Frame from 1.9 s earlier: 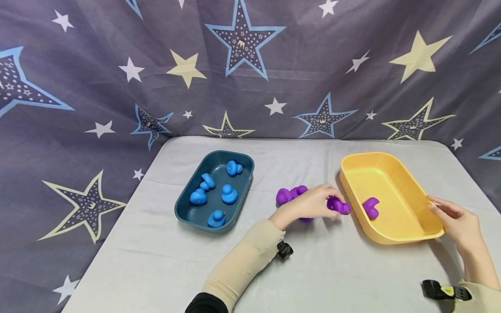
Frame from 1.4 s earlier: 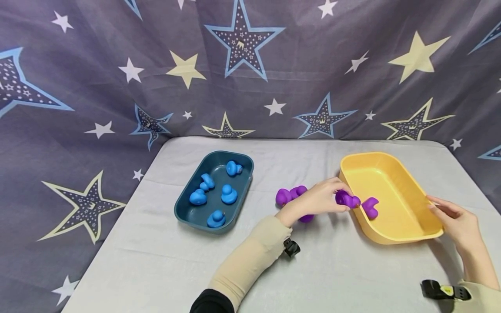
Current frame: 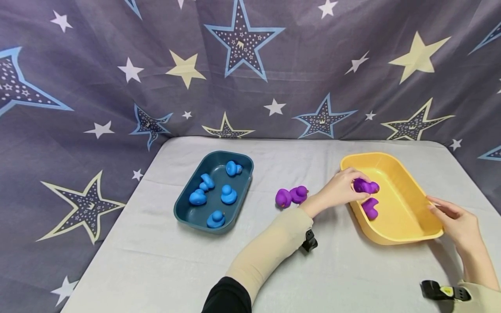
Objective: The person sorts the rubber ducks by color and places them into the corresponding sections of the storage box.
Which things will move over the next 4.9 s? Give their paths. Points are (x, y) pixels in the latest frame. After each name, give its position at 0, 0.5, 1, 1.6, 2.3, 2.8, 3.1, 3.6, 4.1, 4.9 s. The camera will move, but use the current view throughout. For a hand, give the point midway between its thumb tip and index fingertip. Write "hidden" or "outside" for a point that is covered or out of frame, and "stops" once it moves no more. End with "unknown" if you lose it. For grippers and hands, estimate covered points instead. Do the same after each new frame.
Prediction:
purple rubber duck: (366, 186) (359, 183) (352, 174) stops
left hand: (363, 188) (362, 184) (358, 190) (346, 195) (326, 199) (317, 202) (311, 204) (305, 205) stops

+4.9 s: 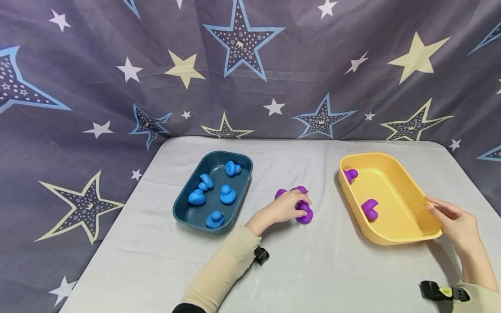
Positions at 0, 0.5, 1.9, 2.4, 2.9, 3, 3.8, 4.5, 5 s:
purple rubber duck: (304, 212) (305, 212) (332, 199) (345, 194) (355, 189) (356, 189) (363, 184) (364, 186) (358, 191)
left hand: (303, 208) (303, 208) (329, 196) (341, 191) (350, 186) (351, 186) (356, 182) (359, 184) (354, 186)

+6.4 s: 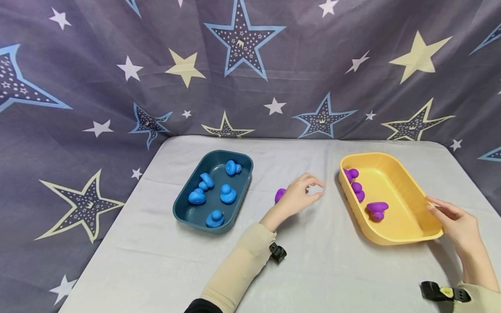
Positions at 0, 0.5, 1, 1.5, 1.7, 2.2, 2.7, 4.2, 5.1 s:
purple rubber duck: (280, 195) (280, 195) (280, 195) (283, 196) (283, 196) (283, 197) (283, 197) (300, 192) (327, 194)
left hand: (318, 189) (302, 191) (292, 191) (286, 195) (285, 195) (283, 196) (282, 196) (299, 192) (325, 193)

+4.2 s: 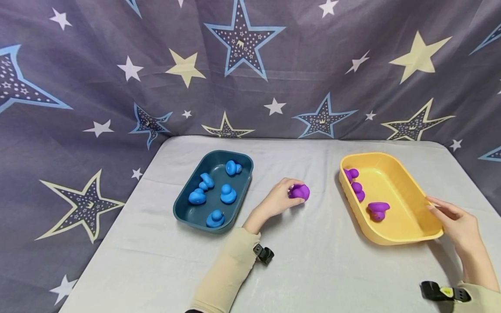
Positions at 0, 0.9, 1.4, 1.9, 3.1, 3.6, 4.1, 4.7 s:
purple rubber duck: (300, 192) (327, 194) (344, 196) (359, 202) (383, 215) (386, 218) (379, 226) (379, 226)
left hand: (299, 192) (325, 193) (342, 196) (357, 202) (382, 215) (384, 219) (383, 219) (363, 208)

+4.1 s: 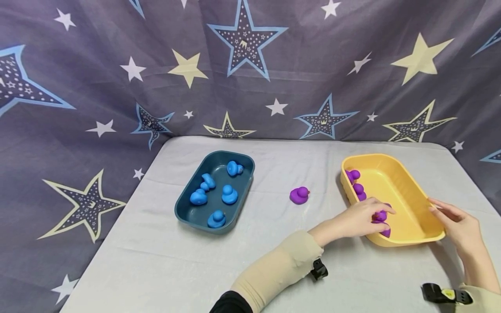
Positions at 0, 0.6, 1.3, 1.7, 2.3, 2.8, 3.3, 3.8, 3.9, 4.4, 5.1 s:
purple rubber duck: (299, 195) (299, 195) (299, 195) (299, 195) (299, 195) (299, 195) (303, 194) (302, 194) (302, 194) (304, 194) (315, 191)
left hand: (385, 220) (365, 209) (333, 194) (320, 190) (307, 189) (302, 188) (301, 189) (300, 189) (300, 189) (301, 191) (313, 187)

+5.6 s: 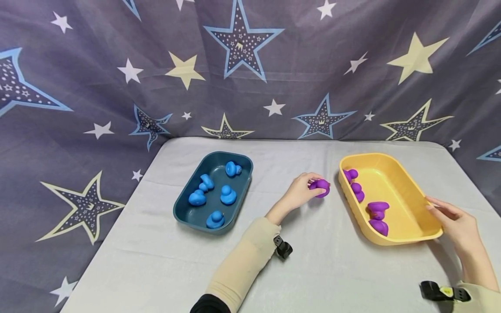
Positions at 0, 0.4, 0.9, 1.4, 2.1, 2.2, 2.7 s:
purple rubber duck: (319, 188) (330, 184) (343, 184) (359, 185) (373, 184) (374, 184) hidden
left hand: (319, 184) (329, 181) (343, 180) (358, 183) (372, 181) (374, 180) unknown

